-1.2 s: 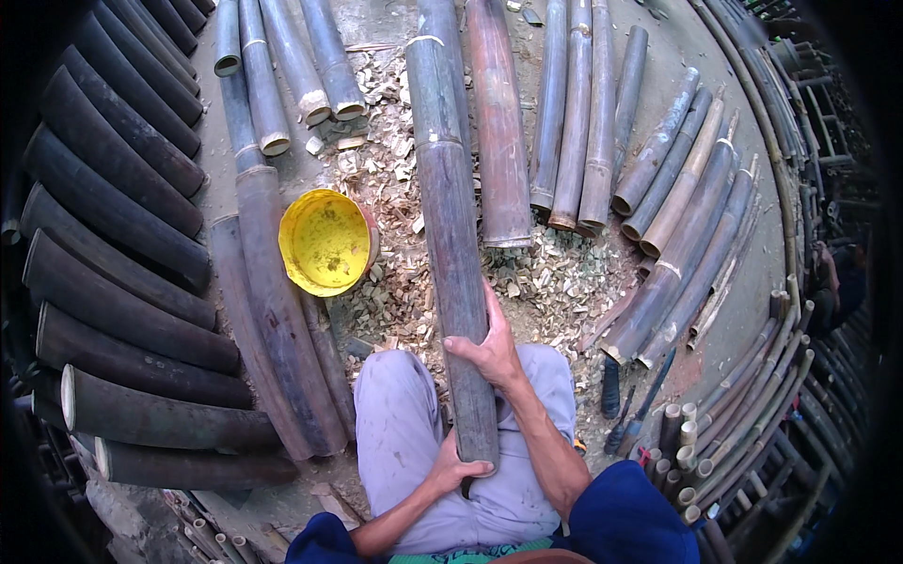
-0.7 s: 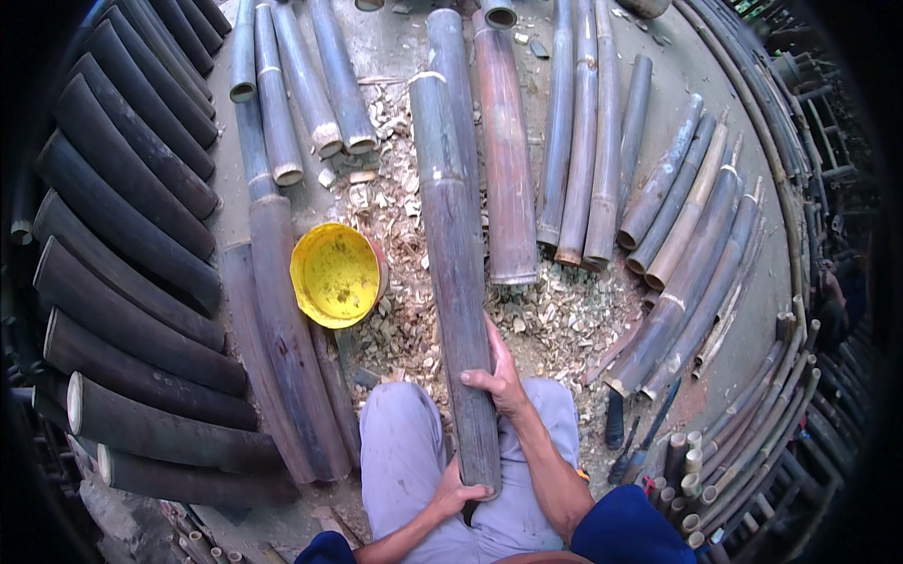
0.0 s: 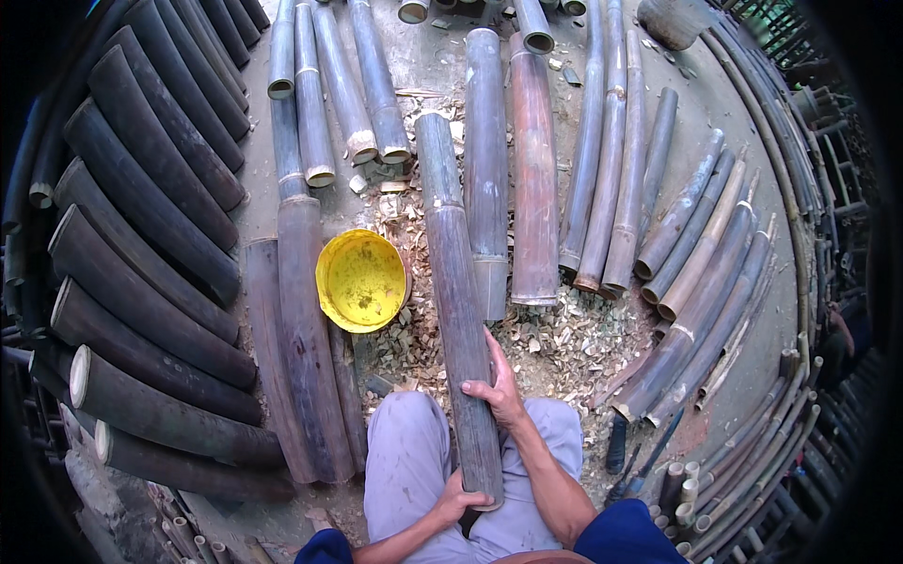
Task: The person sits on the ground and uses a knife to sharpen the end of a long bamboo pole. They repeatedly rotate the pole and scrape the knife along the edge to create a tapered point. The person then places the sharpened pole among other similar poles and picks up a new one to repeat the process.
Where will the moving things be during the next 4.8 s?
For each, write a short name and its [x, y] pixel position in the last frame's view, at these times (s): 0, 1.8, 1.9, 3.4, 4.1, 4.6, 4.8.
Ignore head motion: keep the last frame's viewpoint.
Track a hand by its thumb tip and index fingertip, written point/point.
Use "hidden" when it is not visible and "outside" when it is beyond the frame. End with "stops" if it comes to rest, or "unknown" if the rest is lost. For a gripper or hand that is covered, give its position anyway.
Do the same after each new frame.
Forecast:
dark grey bamboo pole: [457, 299] [694, 375] [699, 375] [713, 390] stops
left hand: [489, 499]/[488, 471] [464, 458]/[466, 438] [465, 458]/[466, 438] [319, 340]/[276, 319] [333, 344]/[283, 324] [302, 186]/[286, 190] [319, 183]/[302, 188]
right hand: [464, 387]/[483, 329] [666, 409]/[678, 392] [668, 408]/[682, 398] [650, 356]/[657, 340] [536, 395]/[540, 378] stops

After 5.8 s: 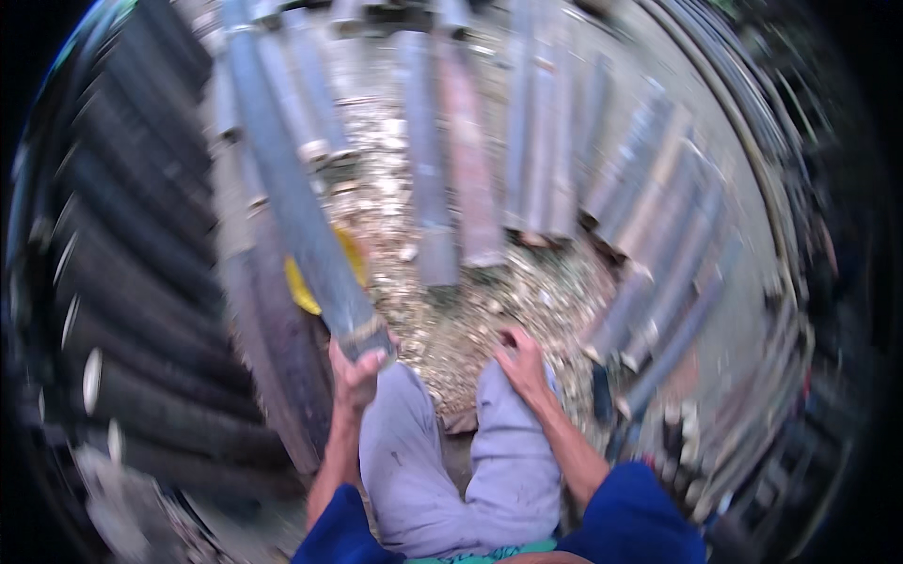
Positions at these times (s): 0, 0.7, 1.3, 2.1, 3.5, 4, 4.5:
blue-grey bamboo pole with pale rings: [289, 190] [661, 278] stops
small brown wooden block: [459, 420] hidden hidden [484, 402] [476, 408] stops
left hand: [378, 354]/[378, 321] [456, 384]/[446, 352] [453, 417]/[454, 397] [446, 405]/[458, 378] [383, 445]/[372, 411] [342, 496]/[320, 464] [307, 433]/[270, 416]
right hand: [495, 347]/[499, 331] [613, 336]/[651, 330] [560, 499]/[577, 485] [545, 552]/[548, 552] [619, 428]/[626, 423] [605, 467]/[613, 461] [584, 491]/[592, 486]

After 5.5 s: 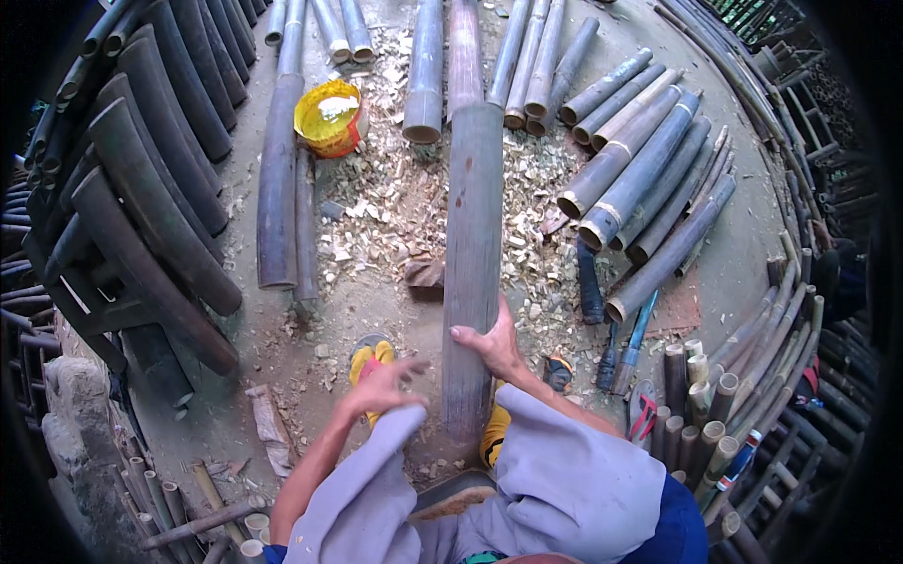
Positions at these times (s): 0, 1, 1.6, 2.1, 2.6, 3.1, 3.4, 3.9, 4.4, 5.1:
short wide grey-brown bamboo piece: [473, 268] [472, 337] [450, 345] [461, 329] stops
small brown wooden block: [430, 276] [459, 276] [421, 277] [451, 271] stops
left hand: [426, 403]/[428, 366] [443, 307]/[423, 265] [397, 301]/[396, 268] [330, 437]/[317, 415] [321, 414]/[311, 395] [254, 355]/[251, 326] [266, 354]/[271, 324] [278, 389]/[283, 359] [282, 380]/[290, 345] [366, 244]/[357, 206]
right hand: [451, 328]/[470, 289] [456, 389]/[501, 333] [453, 370]/[467, 342] [634, 512]/[638, 496] [546, 426]/[548, 417] [528, 392]/[532, 376] [490, 406]/[500, 390] [530, 373]/[535, 356] [541, 386]/[551, 353] [534, 367]/[547, 337]

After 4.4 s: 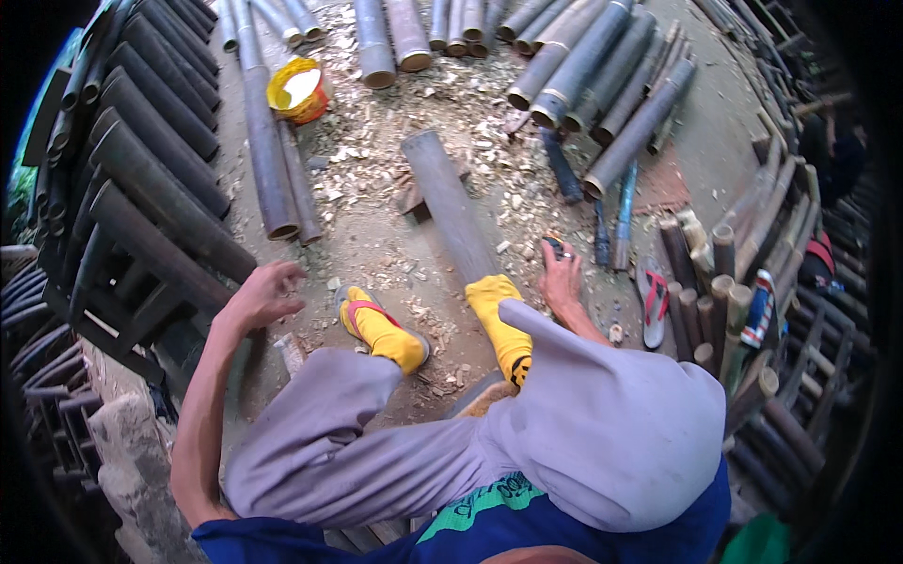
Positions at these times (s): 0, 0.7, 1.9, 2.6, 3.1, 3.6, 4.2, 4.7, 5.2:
blue-grey bamboo pole with pale rings: [583, 61] [583, 61] [598, 62] [641, 95] [618, 90] stops
thick purplish-brown bamboo pole: [552, 51] [552, 51] [552, 51] [552, 51] [552, 51] [552, 51] [551, 53] [533, 130] [490, 131]
left hand: [299, 308]/[301, 277] [349, 181]/[333, 152] [425, 208]/[412, 188] [429, 228]/[422, 211] [430, 230]/[422, 216] [431, 232]/[420, 220] [426, 221]/[417, 211] [484, 261]/[480, 246] [420, 253]/[416, 235]
right hand: [546, 276]/[545, 242] [532, 257]/[536, 225] [586, 100]/[599, 100] [609, 151]/[638, 146] [554, 127]/[559, 115] [524, 131]/[536, 125] [507, 129]/[491, 142] [517, 228]/[510, 228] [478, 123]/[461, 130]

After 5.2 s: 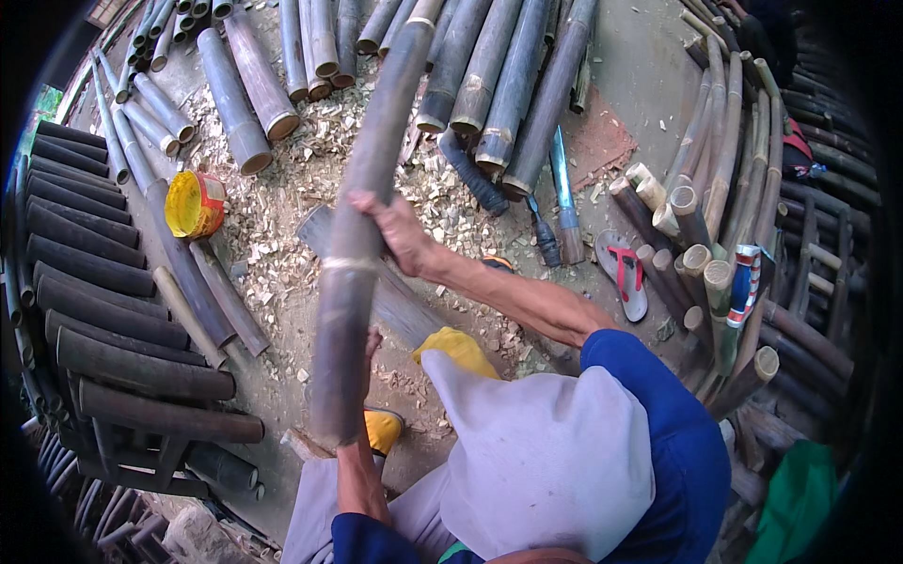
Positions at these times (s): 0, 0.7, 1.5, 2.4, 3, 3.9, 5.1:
thick purplish-brown bamboo pole: [360, 219] [180, 356] [220, 261] [151, 230] [133, 258] [181, 205] [136, 398]
long knife with blue handle: [564, 195] [564, 195] [564, 195] [564, 195] [570, 190] hidden [408, 230]
left hand: [358, 340]/[351, 315] [132, 386]/[137, 329] [246, 257]/[253, 248] [149, 214]/[133, 203] [159, 239]/[126, 220] [182, 241]/[142, 226] [168, 364]/[137, 333]
right hand: [350, 204]/[346, 202] [386, 297]/[354, 248] [448, 349]/[433, 299] [498, 248]/[498, 224] [564, 233]/[582, 210] [586, 305]/[596, 285] [529, 398]/[517, 368]

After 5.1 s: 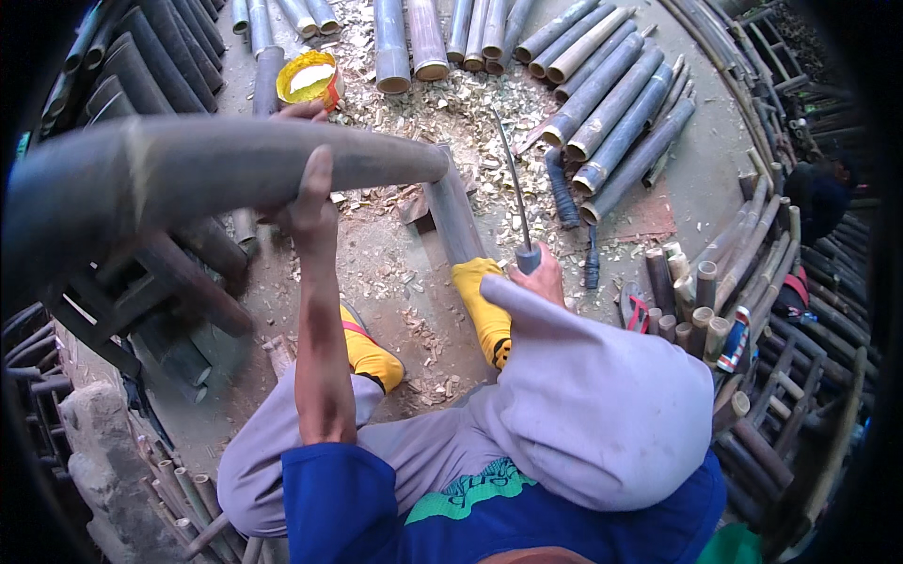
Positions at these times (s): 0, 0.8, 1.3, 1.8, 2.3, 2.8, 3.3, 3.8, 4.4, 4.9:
thick purplish-brown bamboo pole: [240, 162] [394, 136] [418, 80] [434, 112] [441, 109] [449, 104] [367, 97] [509, 144] [571, 90] [571, 90]
long knife with blue handle: [518, 200] [469, 108] [474, 109] [483, 130] [504, 142] [507, 179] [564, 162] [589, 184] [573, 181] [556, 166]
left hand: [314, 155]/[281, 112] [428, 199]/[333, 81] [364, 92]/[331, 51] [501, 169]/[395, 54] [511, 164]/[408, 47] [489, 157]/[407, 43] [464, 143]/[433, 122] [519, 197]/[491, 167] [345, 190]/[309, 182] [284, 209]/[264, 215]
right hand: [554, 379]/[545, 354] [459, 198]/[466, 176] [459, 201]/[468, 181] [547, 170]/[540, 149] [560, 153]/[550, 144] [555, 184]/[546, 177] [575, 228]/[579, 214] [561, 253]/[567, 250] [559, 251]/[565, 244] [554, 237]/[560, 231]

